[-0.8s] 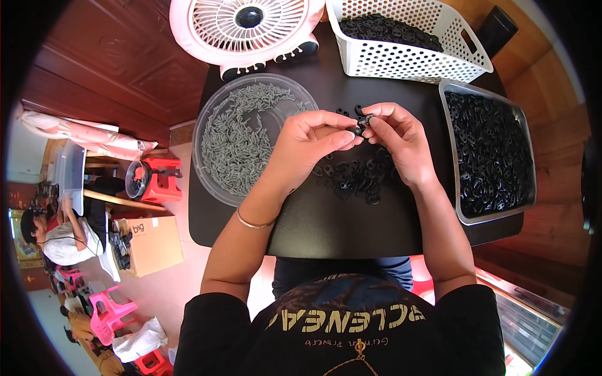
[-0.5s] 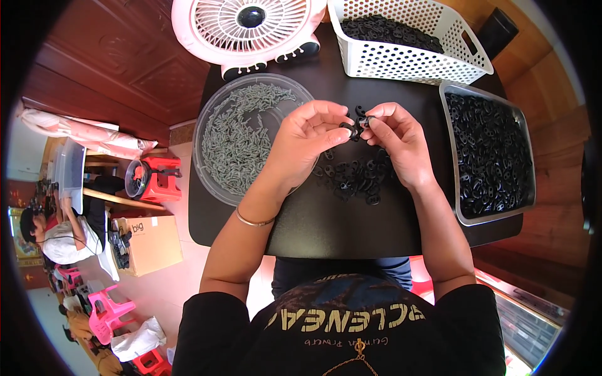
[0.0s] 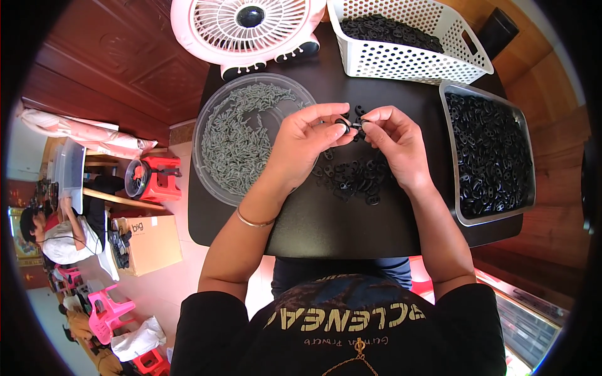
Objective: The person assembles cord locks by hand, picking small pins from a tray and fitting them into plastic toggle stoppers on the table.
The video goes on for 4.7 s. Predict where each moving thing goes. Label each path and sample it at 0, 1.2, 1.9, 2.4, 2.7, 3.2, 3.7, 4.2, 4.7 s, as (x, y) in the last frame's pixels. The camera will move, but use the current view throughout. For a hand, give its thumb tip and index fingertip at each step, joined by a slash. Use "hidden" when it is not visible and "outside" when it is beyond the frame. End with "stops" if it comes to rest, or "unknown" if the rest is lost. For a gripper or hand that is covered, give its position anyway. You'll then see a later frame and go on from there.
black plastic toggle stopper: (349, 125) (353, 126) (353, 128) (354, 127) (354, 129) (355, 129) (358, 129) (356, 134) (356, 137)
left hand: (346, 124)/(348, 111) (348, 132)/(353, 115) (350, 133)/(352, 118) (350, 132)/(352, 117) (350, 134)/(352, 121) (348, 132)/(351, 121) (349, 129)/(354, 118) (348, 128)/(349, 123) (349, 130)/(346, 129)
right hand: (369, 124)/(367, 119) (368, 129)/(368, 123) (366, 131)/(367, 127) (366, 130)/(368, 126) (365, 132)/(368, 129) (367, 133)/(368, 128) (364, 134)/(366, 126) (355, 146)/(357, 118) (353, 149)/(357, 126)

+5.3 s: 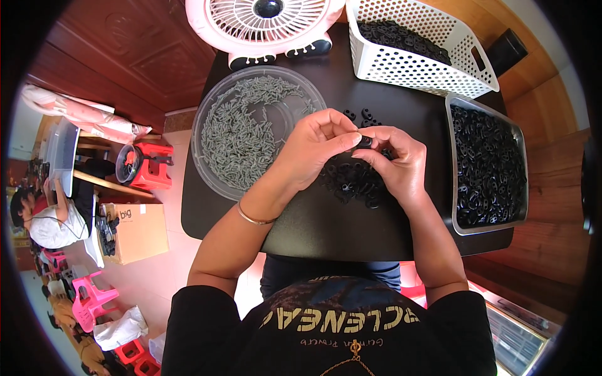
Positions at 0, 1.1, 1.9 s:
black plastic toggle stopper: (364, 142) (363, 130) (366, 127)
right hand: (360, 150)/(364, 132) (365, 136)/(368, 124) (377, 131)/(374, 122)

